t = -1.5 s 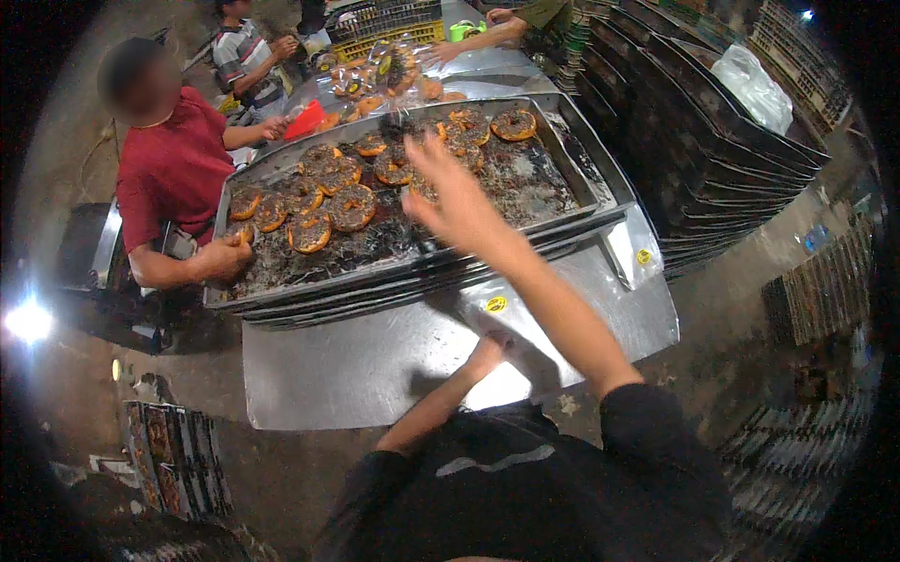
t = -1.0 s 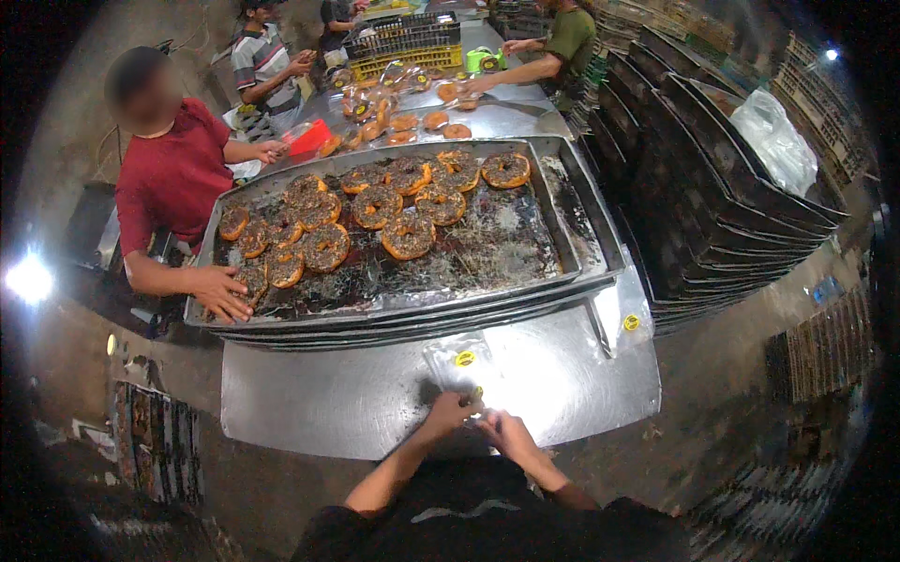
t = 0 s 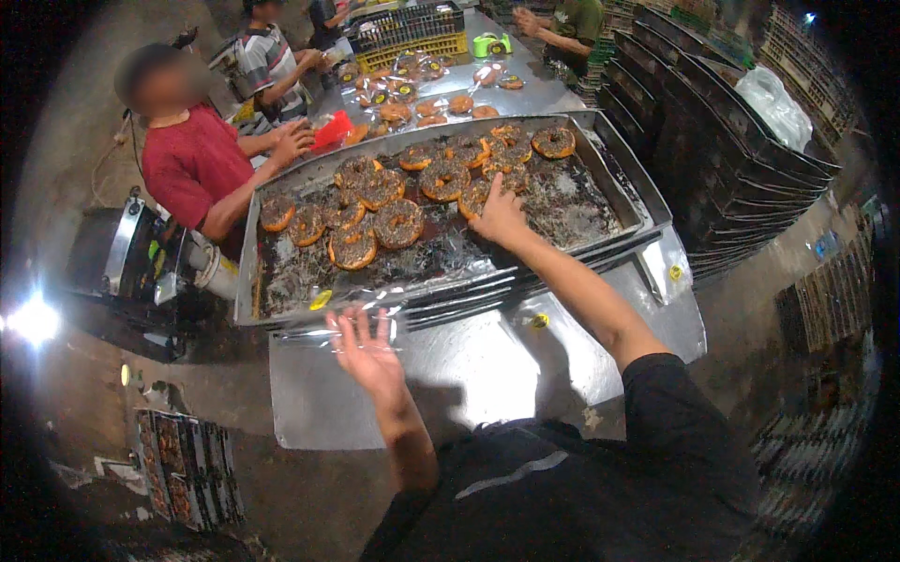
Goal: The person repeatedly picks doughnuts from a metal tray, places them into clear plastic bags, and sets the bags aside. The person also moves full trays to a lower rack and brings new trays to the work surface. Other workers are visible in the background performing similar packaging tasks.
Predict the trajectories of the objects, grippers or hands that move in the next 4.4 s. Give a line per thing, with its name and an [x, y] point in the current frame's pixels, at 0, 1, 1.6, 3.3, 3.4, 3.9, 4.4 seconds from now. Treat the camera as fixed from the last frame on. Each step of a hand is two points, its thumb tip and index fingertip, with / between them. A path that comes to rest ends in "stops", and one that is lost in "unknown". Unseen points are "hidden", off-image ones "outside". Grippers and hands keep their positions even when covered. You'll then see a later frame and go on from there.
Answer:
chocolate sprinkle doughnut: [480, 201] [476, 301] [504, 282] hidden hidden hidden hidden
chocolate sprinkle doughnut: [506, 174] [506, 174] [506, 174] [506, 179] [510, 180] [463, 286] [490, 188]
clear bag with yellow sticker: [352, 318] [401, 285] [497, 280] hidden hidden hidden hidden
clear bag with yellow sticker: [534, 326] [534, 326] [534, 326] [362, 302] [335, 311] [429, 266] [493, 188]
left hand: [342, 320]/[332, 309] [423, 307]/[413, 280] [522, 330]/[528, 312] [360, 312]/[352, 296] [332, 319]/[322, 301] [435, 304]/[434, 263] [563, 372]/[554, 350]
right hand: [471, 222]/[508, 175] [489, 341]/[527, 265] [530, 251]/[536, 246] [498, 200]/[517, 157] [504, 195]/[522, 160] [476, 324]/[489, 248] [506, 161]/[508, 142]

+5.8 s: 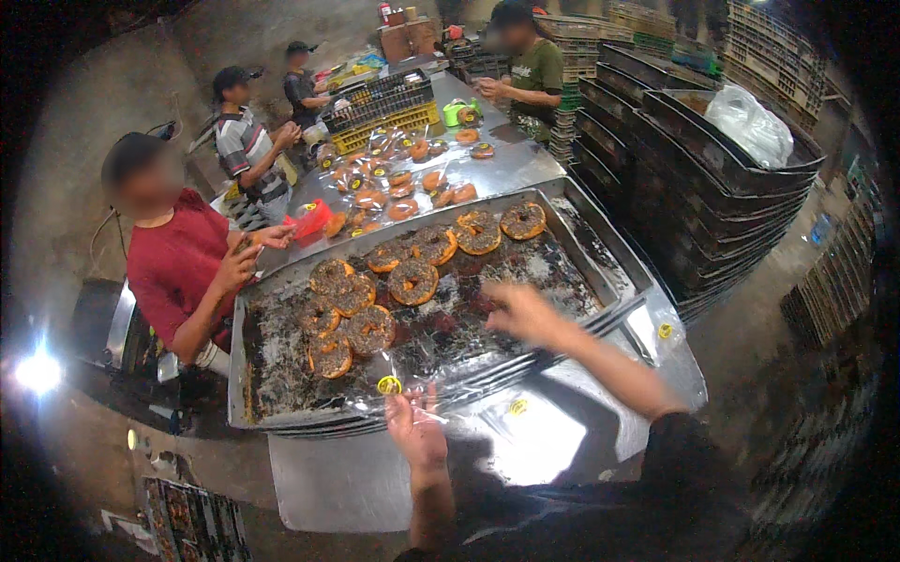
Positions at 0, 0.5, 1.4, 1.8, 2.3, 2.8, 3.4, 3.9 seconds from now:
chocolate sprinkle doughnut: [523, 221] [520, 231] [459, 400] [465, 391] [432, 192] hidden hidden hidden
clear bag with yellow sticker: [401, 393] [416, 397] [397, 371] [431, 373] [417, 171] hidden hidden hidden
clear bag with yellow sticker: [515, 413] [515, 413] [515, 413] [515, 413] [515, 413] [519, 426] [415, 396] [347, 412]
left hand: [401, 397]/[400, 387] [413, 410]/[407, 394] [417, 396]/[394, 365] [430, 405]/[451, 363] [533, 440]/[534, 428] [539, 462]/[539, 458] [401, 399]/[400, 383] [343, 421]/[333, 404]
right hand: [494, 320]/[484, 291] [539, 248]/[521, 206] [483, 423]/[491, 357] [468, 424]/[519, 359] [432, 337]/[432, 288] [543, 466]/[547, 452] [467, 393]/[452, 381] [495, 262]/[482, 209]

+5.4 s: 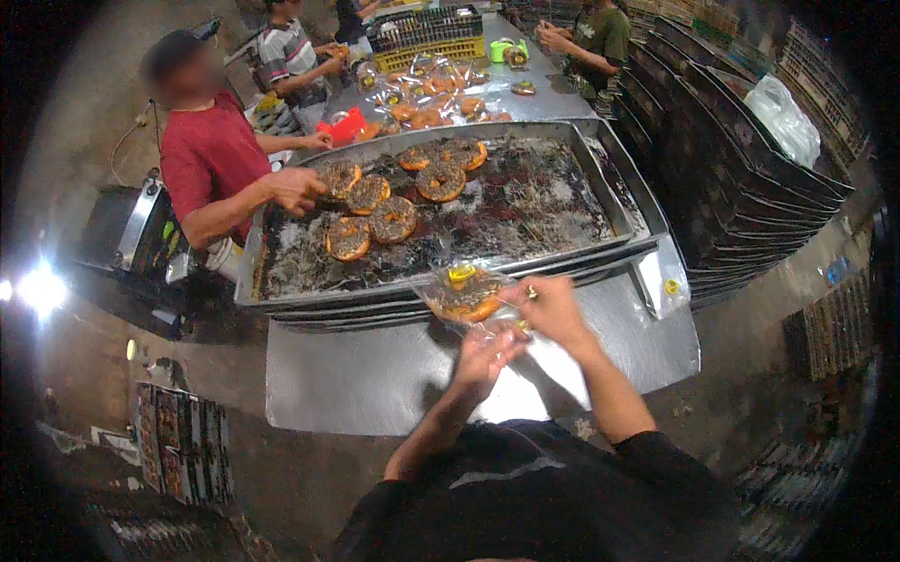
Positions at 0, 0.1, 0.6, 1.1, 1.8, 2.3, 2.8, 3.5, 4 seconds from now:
chocolate sprinkle doughnut: [467, 296] [522, 266] hidden hidden hidden hidden hidden hidden hidden
chocolate sprinkle doughnut: [392, 219] [392, 219] [392, 219] [392, 219] [392, 219] [390, 221] [361, 286] [417, 303] [430, 345]
clear bag with yellow sticker: [465, 291] [521, 262] hidden hidden hidden hidden hidden hidden hidden
clear bag with yellow sticker: hidden [513, 332] [513, 332] [518, 343] [449, 253] [302, 323] [320, 305] [405, 301] [423, 344]
left hand: [506, 337]/[511, 314] [527, 372]/[539, 349] [522, 368]/[522, 362] [536, 379]/[536, 384] [490, 334]/[484, 319] [293, 333]/[299, 320] [325, 312]/[316, 297] [465, 335]/[468, 321] [449, 361]/[434, 342]
right hand: [502, 298]/[510, 290] [517, 220]/[521, 230] [521, 405]/[525, 397] [538, 383]/[544, 392] [499, 287]/[474, 273] [381, 239]/[403, 185] [396, 318]/[358, 245] [452, 298]/[459, 298] [518, 330]/[519, 315]

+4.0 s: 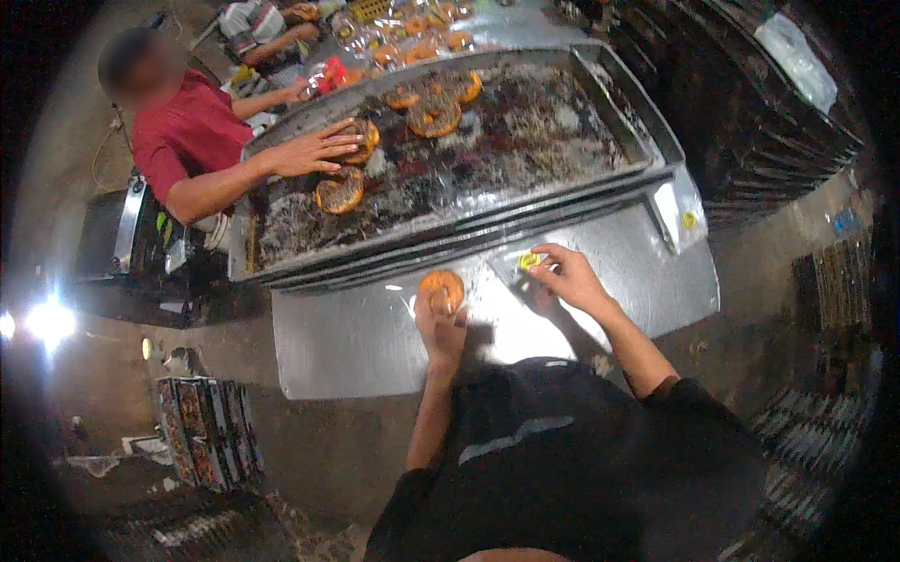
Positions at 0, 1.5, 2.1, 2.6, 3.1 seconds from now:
chocolate sprinkle doughnut: [433, 115] [433, 115] [433, 115] [439, 114] [431, 248]
clear bag with yellow sticker: [527, 267] [527, 286] [442, 204] [304, 280] [356, 228]
left hand: [463, 308]/[444, 288] [532, 309]/[534, 311] [432, 240]/[439, 218] [295, 290]/[293, 278] [378, 252]/[361, 225]
right hand: [535, 270]/[535, 253] [525, 331]/[532, 325] [485, 211]/[449, 209] [428, 132]/[455, 83] [449, 279]/[454, 187]

